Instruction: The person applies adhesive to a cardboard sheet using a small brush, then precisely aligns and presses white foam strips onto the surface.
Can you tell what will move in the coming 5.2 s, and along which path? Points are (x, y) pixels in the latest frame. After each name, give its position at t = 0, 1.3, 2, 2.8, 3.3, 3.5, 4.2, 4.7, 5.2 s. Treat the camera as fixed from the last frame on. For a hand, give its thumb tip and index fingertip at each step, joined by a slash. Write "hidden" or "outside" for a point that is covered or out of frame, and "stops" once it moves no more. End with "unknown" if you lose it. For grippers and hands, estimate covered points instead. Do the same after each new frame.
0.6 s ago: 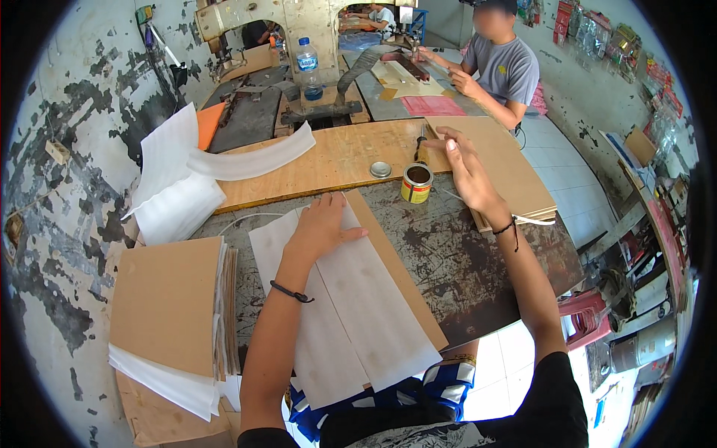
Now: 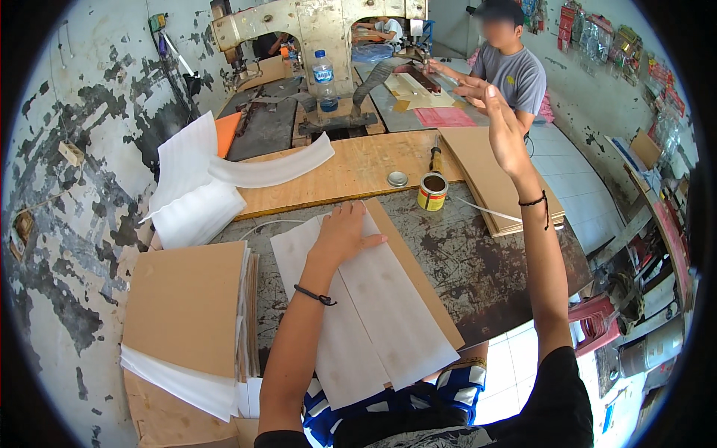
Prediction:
left hand: (383, 239)/(358, 215) (388, 253)/(359, 212) (388, 251)/(358, 214) (388, 252)/(360, 209) (389, 248)/(360, 206) (391, 245)/(362, 206) (388, 246)/(359, 209) (389, 253)/(359, 205) (386, 257)/(357, 209)
right hand: (485, 88)/(458, 92) (395, 211)/(379, 199) (398, 218)/(380, 209) (403, 223)/(386, 217) (403, 224)/(387, 218) (404, 225)/(391, 222) (401, 224)/(395, 226) (432, 265)/(418, 267) (432, 276)/(418, 278)

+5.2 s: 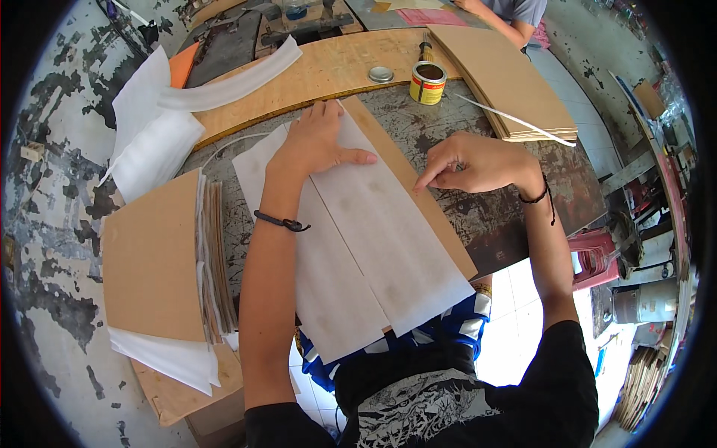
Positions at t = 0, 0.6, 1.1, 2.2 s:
right hand: (434, 187)/(417, 189) (422, 169)/(404, 170) (432, 173)/(414, 179) (433, 70)/(432, 71)

